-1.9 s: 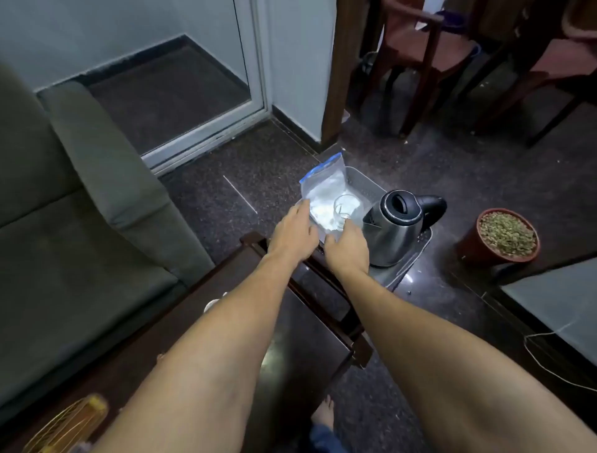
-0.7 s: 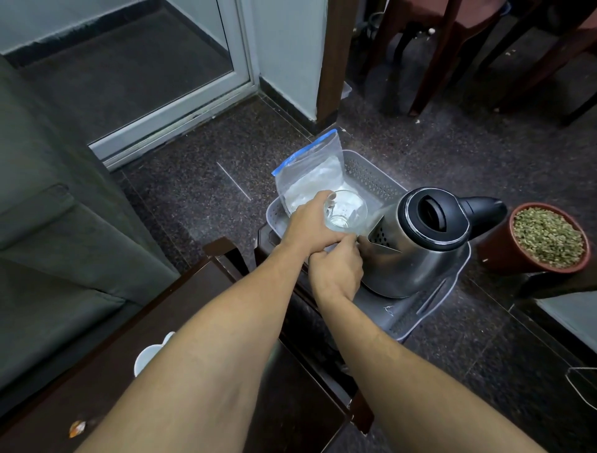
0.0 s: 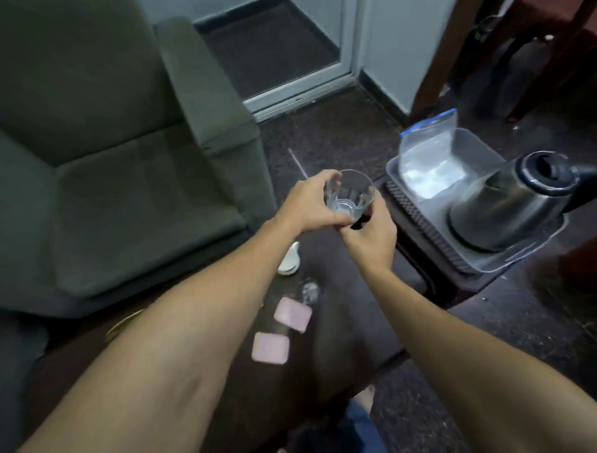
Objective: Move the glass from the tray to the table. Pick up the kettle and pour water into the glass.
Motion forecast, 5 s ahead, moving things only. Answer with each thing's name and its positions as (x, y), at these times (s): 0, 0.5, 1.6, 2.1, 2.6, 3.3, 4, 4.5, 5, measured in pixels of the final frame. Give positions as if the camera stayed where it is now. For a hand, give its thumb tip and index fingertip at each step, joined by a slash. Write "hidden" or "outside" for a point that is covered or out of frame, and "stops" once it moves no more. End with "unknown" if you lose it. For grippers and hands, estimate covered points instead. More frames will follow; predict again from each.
clear drinking glass: (349, 195) (205, 341) (206, 357) stops
steel kettle with black handle: (513, 201) (513, 201) (513, 201) (513, 201) (513, 201) (513, 201) (508, 201) (501, 201) (496, 185)
left hand: (355, 220)/(342, 178) (219, 366)/(196, 318) (213, 382)/(187, 348) (182, 339)/(172, 313) (429, 202)/(406, 194) (537, 188)/(509, 180) (499, 183)/(465, 174) (484, 174)/(473, 167) (481, 151)/(493, 147)
right hand: (340, 222)/(359, 189) (210, 370)/(209, 334) (213, 378)/(209, 346) (246, 350)/(245, 311) (439, 203)/(431, 217) outside (571, 181)/(580, 195) (552, 185)/(576, 213) (546, 167)/(561, 192)

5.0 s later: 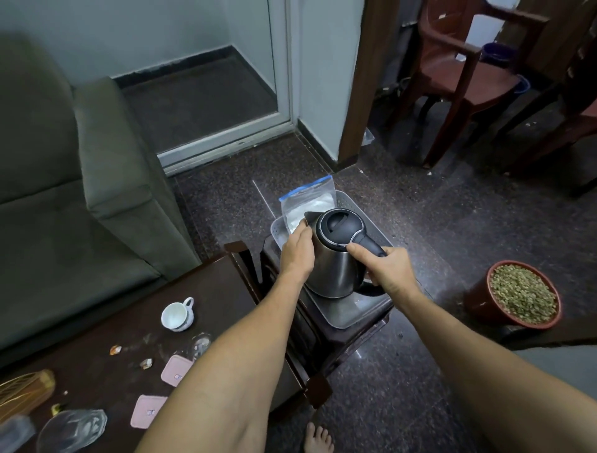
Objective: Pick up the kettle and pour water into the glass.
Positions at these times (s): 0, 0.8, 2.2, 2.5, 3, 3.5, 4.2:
steel kettle with black handle: (337, 252) (103, 281) outside outside outside outside outside
left hand: (310, 227)/(324, 222) (17, 277)/(50, 247) outside outside outside outside outside
right hand: (346, 247)/(367, 265) (59, 281)/(129, 293) outside outside outside outside outside

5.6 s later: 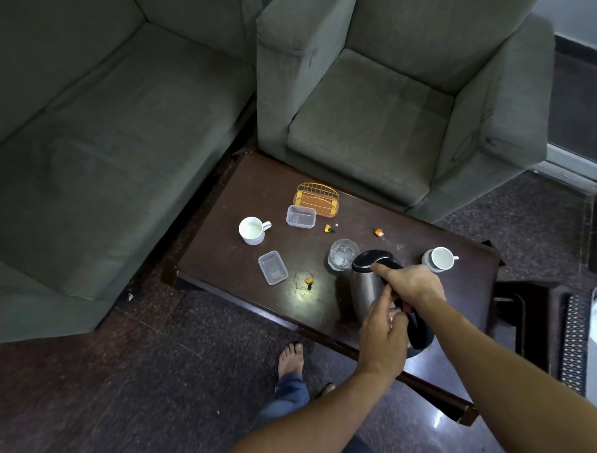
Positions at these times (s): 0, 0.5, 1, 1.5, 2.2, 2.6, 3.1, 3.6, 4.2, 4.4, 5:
steel kettle with black handle: (382, 296) (383, 296) (383, 295) (382, 294) (382, 293) (381, 292) (379, 292) (378, 293) (391, 292) (408, 296) outside
left hand: (401, 314)/(397, 280) (401, 313)/(399, 280) (399, 312)/(397, 279) (399, 311)/(397, 278) (397, 309)/(395, 277) (394, 308)/(391, 278) (392, 306)/(390, 275) (389, 308)/(388, 276) (362, 288)/(370, 278) (372, 267)/(374, 254) outside/(588, 308)
right hand: (373, 263)/(389, 292) (373, 263)/(390, 292) (374, 262)/(390, 291) (375, 262)/(390, 290) (373, 259)/(389, 290) (372, 259)/(387, 289) (370, 260)/(386, 288) (367, 260)/(385, 289) (394, 273)/(420, 307) (423, 294)/(445, 321) outside

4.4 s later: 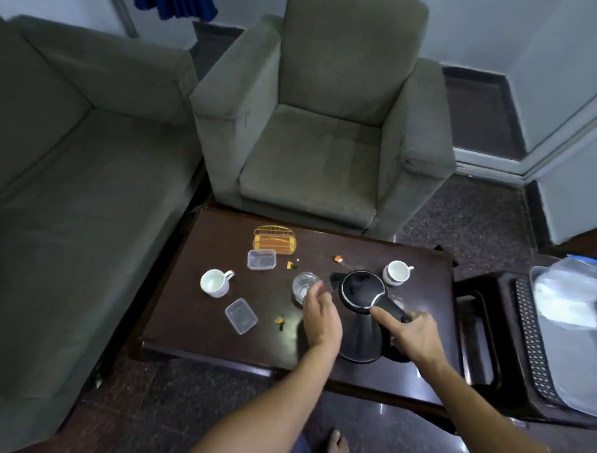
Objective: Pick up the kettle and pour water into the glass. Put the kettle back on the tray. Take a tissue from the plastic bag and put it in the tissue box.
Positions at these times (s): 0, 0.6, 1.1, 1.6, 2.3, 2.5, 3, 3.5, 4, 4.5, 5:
steel kettle with black handle: (362, 315) outside outside outside stops
clear zip bag with blue seal: (566, 293) (566, 293) (566, 293) (566, 293) (566, 293) (562, 293) (550, 295) (592, 223) (551, 127) (375, 54) (401, 62)
white tissue: (564, 301) (564, 301) (564, 301) (564, 301) (564, 301) (564, 301) (564, 304) outside outside (401, 42) (440, 46)
left hand: (325, 295)/(325, 282) (517, 302)/(509, 290) outside outside (590, 312)/(588, 304) outside/(587, 266) (579, 257)/(579, 258) outside outside outside outside
right hand: (371, 310)/(399, 331) outside outside outside outside outside (581, 258)/(577, 258) outside outside outside outside

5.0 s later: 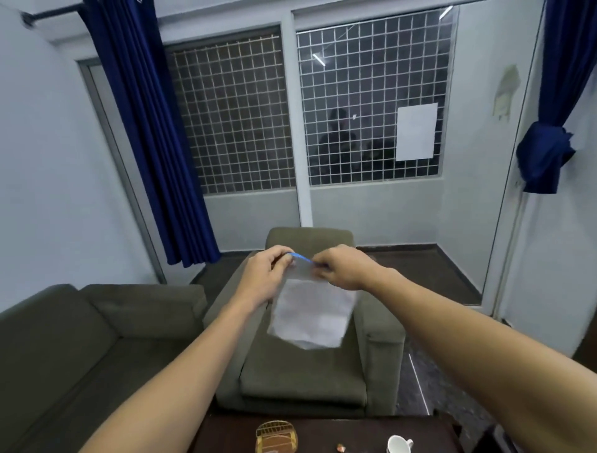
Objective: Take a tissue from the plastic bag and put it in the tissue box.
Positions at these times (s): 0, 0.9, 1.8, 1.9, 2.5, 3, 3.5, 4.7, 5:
clear zip bag with blue seal: (314, 304) (345, 302) (314, 316) (306, 316) (246, 270) (265, 305) (333, 351) outside outside
white tissue: (313, 313) (352, 317) (305, 322) (249, 325) (227, 263) (241, 301) (325, 331) (376, 358) (324, 322)
left hand: (288, 257)/(296, 259) (346, 267)/(335, 290) (294, 285)/(299, 287) (295, 278)/(299, 279) (290, 278)/(292, 274) (230, 280)/(241, 286) (297, 332)/(304, 345) (352, 340)/(366, 358) (315, 325)/(315, 320)
right hand: (317, 272)/(320, 277) (341, 271)/(340, 280) (314, 304)/(314, 304) (310, 302)/(307, 298) (288, 281)/(279, 277) (272, 294)/(271, 292) (361, 334)/(355, 331) (394, 364)/(391, 364) (335, 325)/(332, 327)

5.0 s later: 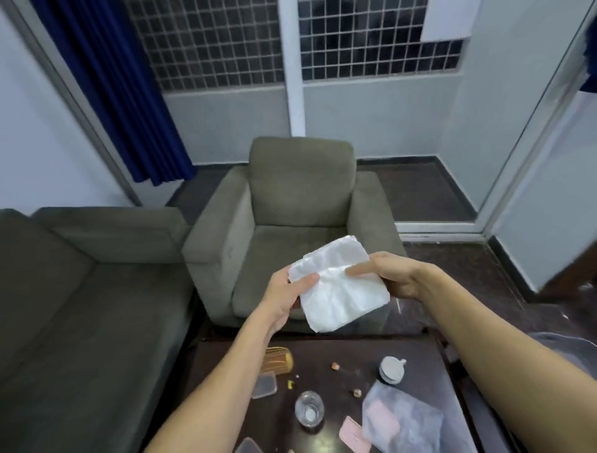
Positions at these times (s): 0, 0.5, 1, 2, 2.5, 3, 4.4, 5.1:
white tissue: (338, 284) (254, 260) (246, 270) (260, 332) (269, 354) (269, 359) (259, 360) (264, 361)
left hand: (320, 276)/(318, 267) (229, 261)/(233, 257) (212, 277)/(222, 271) (242, 343)/(243, 337) (253, 360)/(252, 360) (252, 365)/(252, 362) (240, 371)/(240, 364) (246, 444)/(248, 437)
right hand: (345, 275)/(340, 275) (282, 263)/(273, 264) (279, 283)/(269, 277) (276, 340)/(277, 337) (289, 356)/(287, 353) (288, 356)/(285, 355) (277, 355)/(277, 354) (289, 452)/(292, 451)

